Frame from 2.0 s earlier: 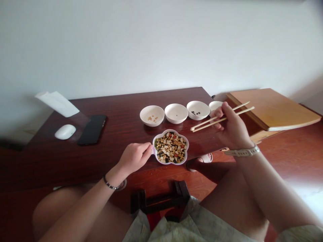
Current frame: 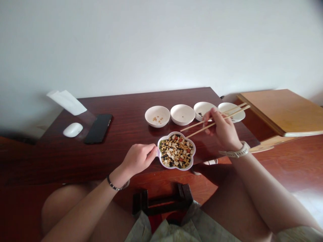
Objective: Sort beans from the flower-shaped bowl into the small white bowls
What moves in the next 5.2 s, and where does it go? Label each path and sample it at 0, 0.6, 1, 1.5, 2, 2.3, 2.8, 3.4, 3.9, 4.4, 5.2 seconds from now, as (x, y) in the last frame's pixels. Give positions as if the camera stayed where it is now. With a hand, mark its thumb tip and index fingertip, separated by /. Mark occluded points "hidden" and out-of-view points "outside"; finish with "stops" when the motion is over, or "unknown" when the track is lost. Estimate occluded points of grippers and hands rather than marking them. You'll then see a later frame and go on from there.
pair of wooden chopsticks: (216, 120) (198, 126) (198, 126) (229, 109) (272, 111) (267, 111) (266, 112) (266, 113) (261, 108) (197, 120) (177, 121)
red bean: hidden hidden hidden (195, 117) (234, 111) (233, 112) (233, 114) (228, 116) stops
right hand: (213, 107)/(207, 121) (192, 117)/(189, 130) (195, 115)/(191, 129) (230, 95)/(220, 110) (272, 104)/(259, 109) (265, 106)/(256, 110) (264, 107)/(255, 111) (265, 106)/(256, 111) (263, 99)/(256, 108) (193, 109)/(191, 124) (170, 113)/(173, 128)

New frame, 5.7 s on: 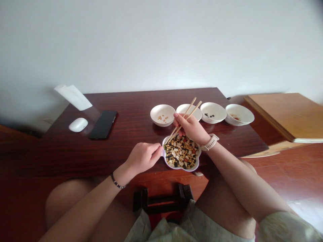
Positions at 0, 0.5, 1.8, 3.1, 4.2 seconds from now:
pair of wooden chopsticks: (182, 122) (181, 124) (183, 136) (185, 138) (184, 138)
right hand: (174, 114)/(177, 127) (170, 117)/(176, 131) (169, 131)/(180, 141) (172, 132)/(183, 142) (170, 134)/(181, 144)

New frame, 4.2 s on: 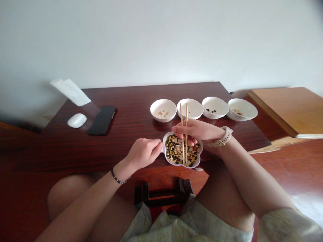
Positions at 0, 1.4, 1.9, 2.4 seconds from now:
pair of wooden chopsticks: (184, 134) (186, 125) (232, 95) hidden
pale flat seed: hidden (179, 155) (194, 112) hidden
right hand: (170, 130)/(182, 139) (173, 118)/(183, 130) (227, 81)/(224, 98) unknown

